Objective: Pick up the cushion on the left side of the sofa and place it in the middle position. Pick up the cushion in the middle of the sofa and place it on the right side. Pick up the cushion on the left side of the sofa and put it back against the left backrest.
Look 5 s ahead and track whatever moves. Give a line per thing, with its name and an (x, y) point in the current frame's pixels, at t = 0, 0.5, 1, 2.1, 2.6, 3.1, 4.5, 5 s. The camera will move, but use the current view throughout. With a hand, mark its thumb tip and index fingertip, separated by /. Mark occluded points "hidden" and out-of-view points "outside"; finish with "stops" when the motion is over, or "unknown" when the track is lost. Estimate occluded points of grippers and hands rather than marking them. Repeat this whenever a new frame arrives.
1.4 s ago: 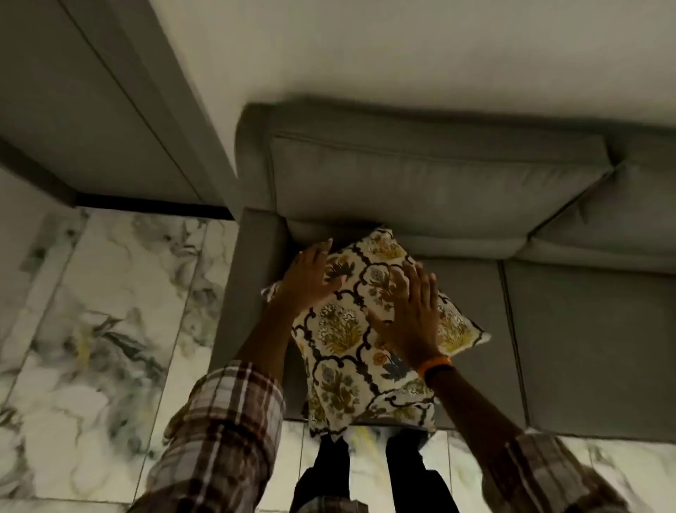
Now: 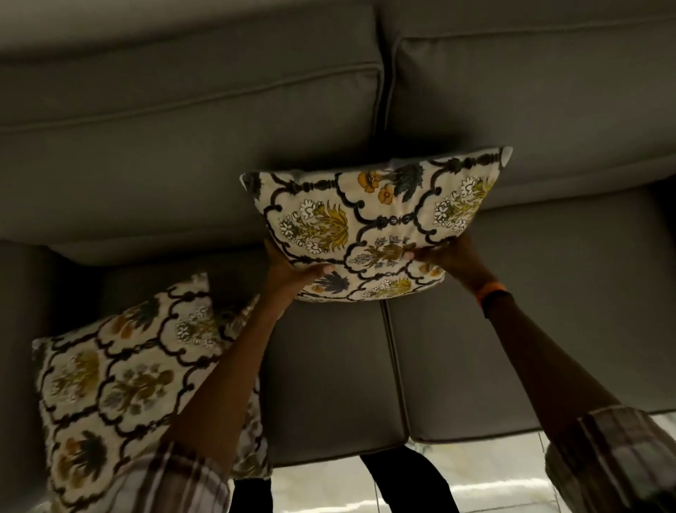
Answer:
floral patterned cushion: (375, 227) (377, 231) (353, 252) stops
floral patterned cushion: (132, 386) (132, 386) (92, 408) (450, 268) (613, 213) outside hidden hidden
floral patterned cushion: (249, 439) (249, 439) (249, 439) (249, 439) hidden hidden (98, 314) (91, 274)
left hand: (330, 275)/(276, 236) (343, 268)/(291, 240) (157, 355)/(131, 331) (408, 314)/(368, 265) unknown
right hand: (402, 258)/(431, 213) (397, 253)/(441, 217) (192, 365)/(226, 332) (537, 260)/(521, 247) unknown

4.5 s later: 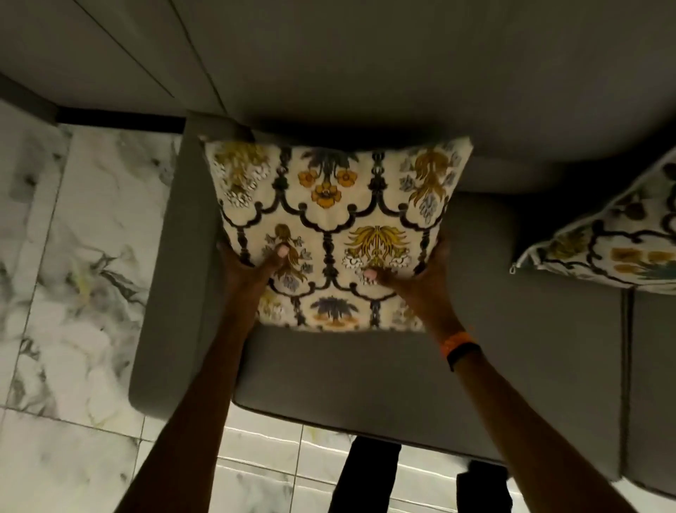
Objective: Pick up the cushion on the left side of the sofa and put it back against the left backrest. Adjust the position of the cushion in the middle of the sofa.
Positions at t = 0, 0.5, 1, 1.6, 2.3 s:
floral patterned cushion: (623, 241) (623, 241) (623, 241) (623, 241) outside
floral patterned cushion: (333, 233) (320, 181) (333, 177) (319, 190) (319, 190)
left hand: (290, 246)/(241, 225) (294, 214)/(241, 181) (296, 227)/(243, 183) (390, 326)/(348, 283) outside/(625, 240)
right hand: (370, 279)/(418, 229) (359, 229)/(413, 181) (369, 232)/(440, 189) (456, 318)/(490, 269) outside

